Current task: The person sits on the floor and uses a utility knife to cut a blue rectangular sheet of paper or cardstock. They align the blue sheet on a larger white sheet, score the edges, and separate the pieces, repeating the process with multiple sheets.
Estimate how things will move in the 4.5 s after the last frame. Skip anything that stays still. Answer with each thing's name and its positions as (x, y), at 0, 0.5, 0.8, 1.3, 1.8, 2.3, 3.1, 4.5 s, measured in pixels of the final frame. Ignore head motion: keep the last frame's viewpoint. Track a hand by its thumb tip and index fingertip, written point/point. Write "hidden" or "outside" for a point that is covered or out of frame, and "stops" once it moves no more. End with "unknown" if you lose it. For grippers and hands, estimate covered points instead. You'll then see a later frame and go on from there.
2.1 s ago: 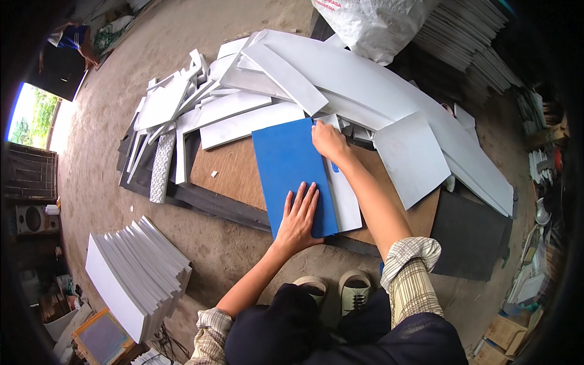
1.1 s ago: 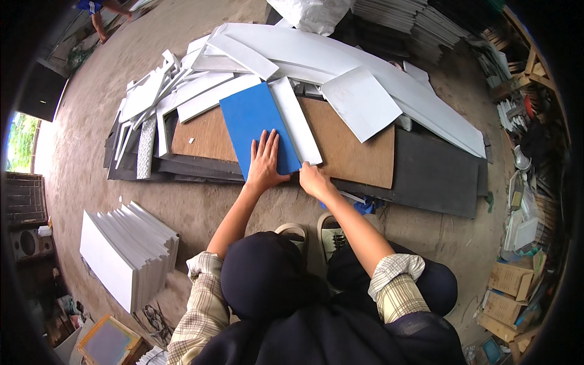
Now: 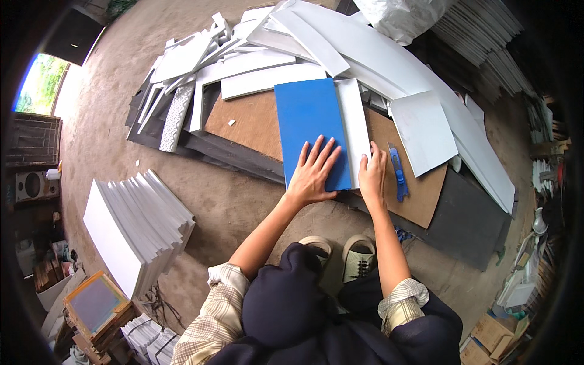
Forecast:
blue rectangular template: (312, 132) (264, 158) stops
blue utility knife: (398, 170) (395, 167) (394, 166) (392, 164) (448, 151) (420, 152) (416, 138) (367, 188)
white rectangular foam panel: (348, 133) (362, 135) (369, 132) (368, 143) (386, 177) (379, 180) (383, 197) (387, 179)
left hand: (336, 193)/(339, 147) (298, 168)/(289, 138) (319, 106)/(311, 90) (312, 121)/(298, 87) (392, 119)/(386, 89) (391, 120)/(395, 101) (402, 127)/(405, 112) (408, 129)/(397, 115)
right hand: (364, 155)/(374, 144) (402, 142)/(406, 134) (419, 150)/(418, 138) (387, 176)/(399, 162) (443, 172)/(435, 171) (414, 178)/(418, 177) (410, 157)/(417, 162) (367, 197)/(370, 196)

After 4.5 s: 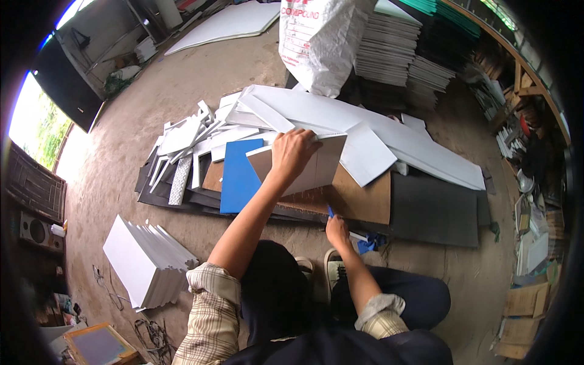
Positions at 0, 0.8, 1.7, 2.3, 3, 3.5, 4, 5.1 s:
blue utility knife: (330, 213) (320, 180) (327, 208) (328, 169) hidden hidden (330, 174) (342, 190)
white rectangular foam panel: (299, 169) (292, 165) (282, 161) (246, 150) (125, 257) stops
short white foam offcut strip: hidden hidden (312, 137) (270, 142) (270, 142) (270, 142) (270, 142) (267, 135)
left hand: (318, 146)/(310, 141) (313, 140)/(308, 126) (299, 128)/(292, 119) (209, 170)/(205, 168) (136, 295)/(135, 297) (146, 265)/(139, 265) (288, 200)/(285, 195) (275, 152)/(258, 146)
right hand: (329, 218)/(334, 218) (320, 189)/(327, 191) (326, 215)/(333, 216) (319, 166)/(325, 158) (143, 239)/(136, 220) (177, 237)/(168, 227) (341, 189)/(343, 177) (391, 162)/(407, 158)

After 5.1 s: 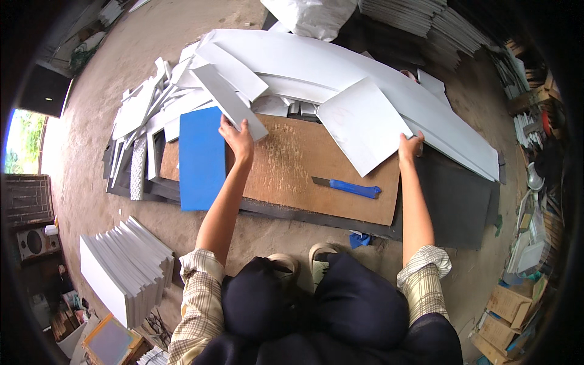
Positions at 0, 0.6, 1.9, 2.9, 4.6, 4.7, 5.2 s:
blue rectangular template: (202, 159) (202, 159) (202, 159) (202, 159) (225, 141) (277, 139) (295, 143)
blue utility knife: (349, 187) (349, 187) (349, 187) (349, 187) (369, 151) (372, 161) (389, 179)
short white foam offcut strip: (229, 100) (195, 142) (144, 138) stops
squarish white foam piece: (364, 125) (234, 115) (159, 117) stops
long white foam sheet: (370, 71) (370, 71) (329, 69) (322, 124) (366, 129) (366, 129) (355, 125)
narrow white foam strip: (234, 70) (234, 70) (234, 70) (252, 92) (269, 65) stops
left hand: (245, 120)/(222, 113) (196, 171)/(197, 165) (209, 69)/(193, 72) (202, 181)/(191, 169) (160, 170)/(153, 168) (218, 143)/(211, 140) (220, 155)/(207, 150)
right hand: (400, 132)/(421, 130) (287, 134)/(292, 119) (292, 81)/(286, 65) (263, 123)/(267, 120) (362, 156)/(369, 147) (368, 165)/(376, 155) (333, 139)/(346, 119)

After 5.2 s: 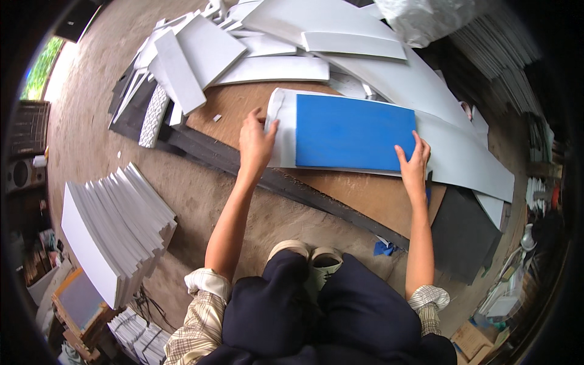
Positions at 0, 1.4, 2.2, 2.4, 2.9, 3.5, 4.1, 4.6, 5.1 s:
blue rectangular template: (354, 133) (327, 140) (327, 139) (327, 138) (322, 138) (316, 140) (314, 140) (314, 140) (292, 145)
long white foam sheet: (424, 141) (413, 145) stops
left hand: (275, 121)/(258, 110) (266, 141)/(260, 120) (265, 141)/(259, 116) (264, 143)/(260, 115) (257, 147)/(268, 129) (271, 174)/(274, 135) (355, 178)/(359, 129) (362, 178)/(368, 133) (335, 185)/(351, 138)
right hand: (399, 147)/(417, 132) (370, 149)/(395, 128) (376, 149)/(396, 129) (383, 148)/(397, 129) (381, 147)/(394, 129) (377, 149)/(387, 129) (372, 148)/(387, 126) (376, 151)/(385, 105) (350, 153)/(365, 111)

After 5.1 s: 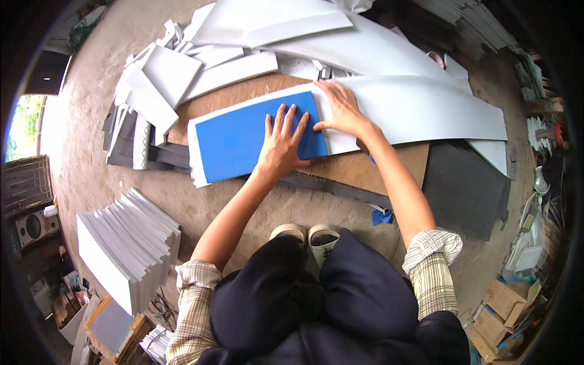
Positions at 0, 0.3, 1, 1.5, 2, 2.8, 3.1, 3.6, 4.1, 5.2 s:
blue utility knife: (369, 154) (374, 158) (370, 131) (327, 112) (327, 113) (325, 112) (325, 111) (327, 111) (328, 110) (338, 104)
left hand: (308, 162)/(307, 114) (309, 158)/(301, 111) (290, 159)/(283, 117) (212, 165)/(205, 153) (211, 159)/(206, 144) (209, 162)/(204, 148) (207, 163)/(202, 149) (205, 163)/(200, 148) (207, 162)/(201, 148) (304, 164)/(303, 120)
right hand: (315, 129)/(316, 85) (368, 163)/(377, 141) (354, 132)/(354, 143) (328, 123)/(339, 119) (333, 125)/(344, 117) (327, 127)/(339, 116) (323, 125)/(337, 115) (321, 125)/(335, 115) (322, 125)/(335, 115) (334, 105)/(330, 121)

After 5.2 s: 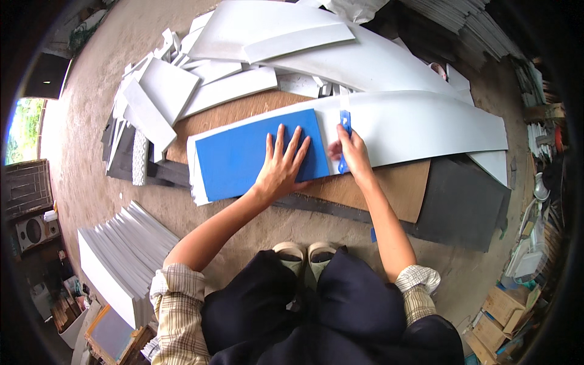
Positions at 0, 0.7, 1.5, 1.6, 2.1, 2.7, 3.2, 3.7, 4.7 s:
blue utility knife: (345, 128) (346, 131) (334, 131) (336, 143) (339, 180) (353, 149) (336, 124) (339, 137) (368, 160)
left hand: (308, 183)/(308, 139) (318, 177)/(315, 128) (319, 178)/(316, 127) (318, 176)/(315, 126) (319, 173)/(316, 122) (319, 179)/(312, 126) (323, 178)/(314, 125) (322, 178)/(315, 126) (333, 152)/(323, 120)
right hand: (340, 125)/(336, 140) (341, 133)/(345, 132) (323, 121)/(327, 120) (326, 129)/(326, 137) (338, 183)/(342, 181) (347, 147)/(354, 143) (324, 105)/(333, 106) (326, 129)/(327, 136) (361, 150)/(361, 150)

